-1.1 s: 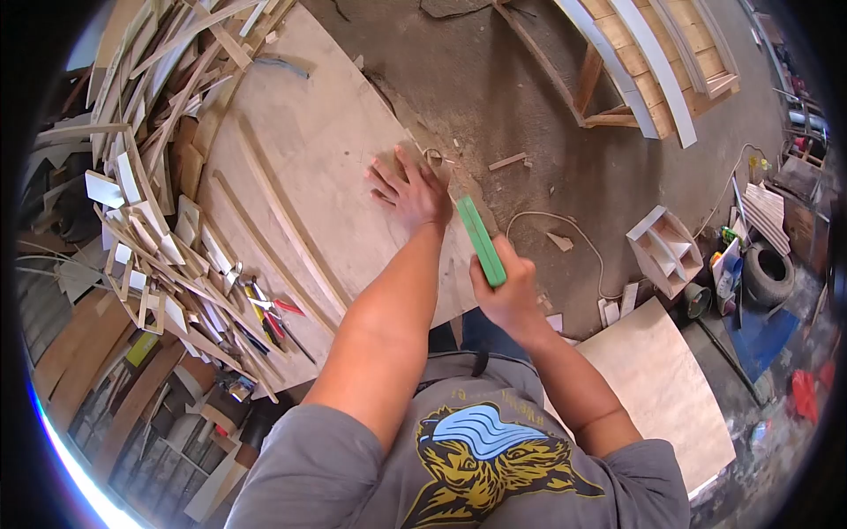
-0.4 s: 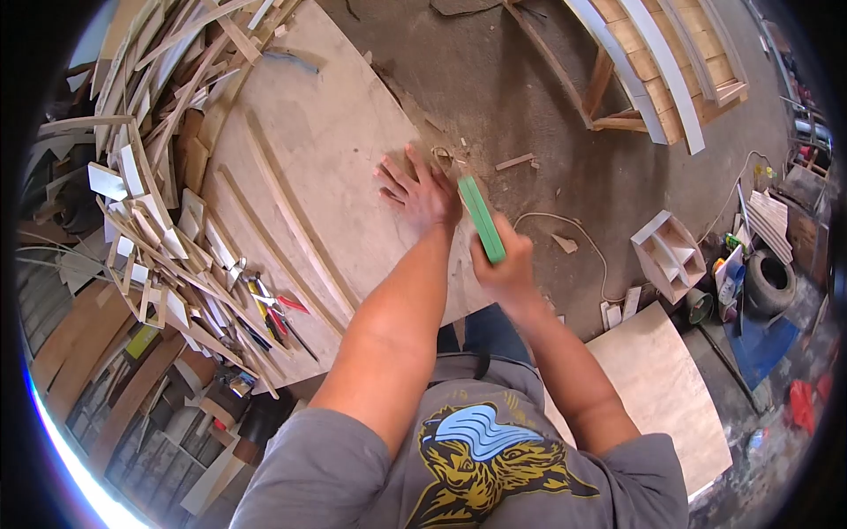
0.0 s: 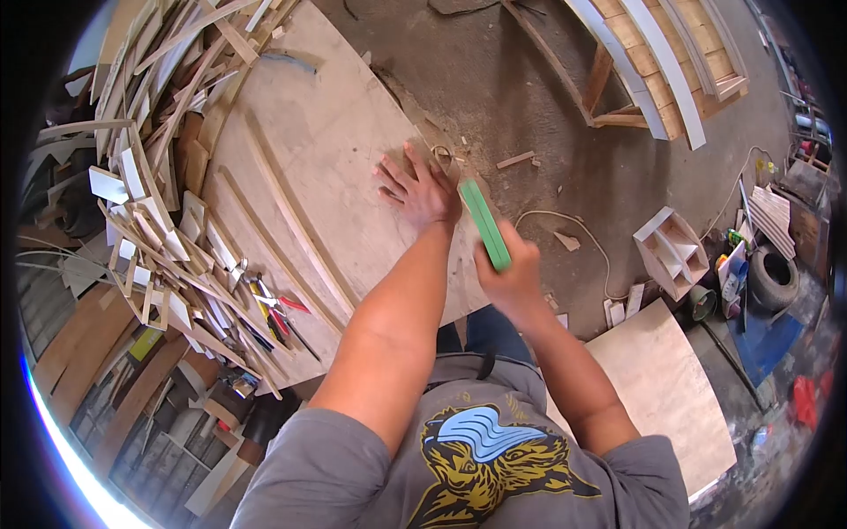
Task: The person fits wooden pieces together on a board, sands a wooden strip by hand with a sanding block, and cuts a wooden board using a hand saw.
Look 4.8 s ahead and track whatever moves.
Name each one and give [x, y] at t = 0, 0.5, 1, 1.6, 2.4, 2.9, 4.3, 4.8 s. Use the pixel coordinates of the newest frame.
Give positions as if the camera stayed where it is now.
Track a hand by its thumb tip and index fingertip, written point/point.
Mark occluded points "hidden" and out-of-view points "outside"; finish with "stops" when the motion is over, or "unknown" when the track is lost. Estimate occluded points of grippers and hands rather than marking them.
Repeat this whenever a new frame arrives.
hand saw with green handle: [478, 208] [468, 190] [482, 224] [480, 219] [488, 243] [470, 198] [472, 201] [487, 235]
right hand: [478, 247]/[489, 242] [471, 233]/[478, 224] [482, 254]/[488, 250] [477, 256]/[489, 251] [484, 277]/[497, 271] [472, 235]/[483, 228] [477, 242]/[488, 234] [482, 263]/[492, 253]

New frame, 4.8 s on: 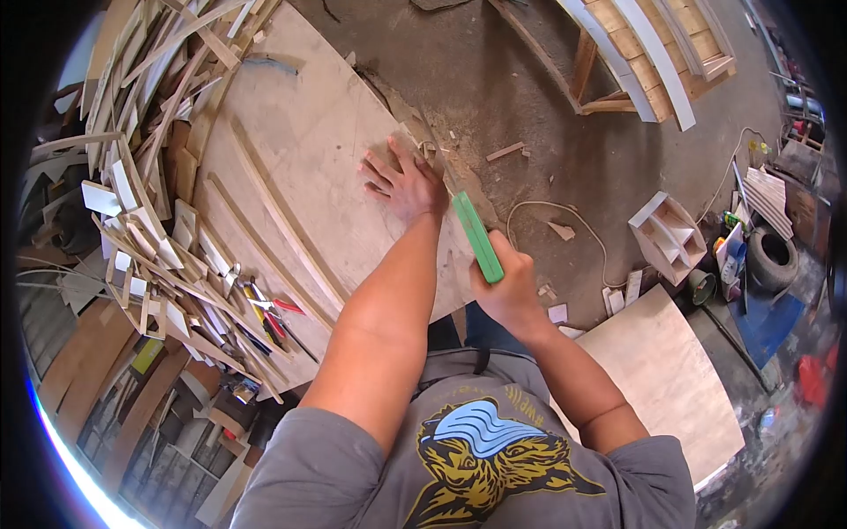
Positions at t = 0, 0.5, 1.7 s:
hand saw with green handle: [471, 222] [453, 186] [479, 179]
right hand: [468, 251]/[478, 241] [466, 230]/[469, 220] [483, 209]/[493, 200]

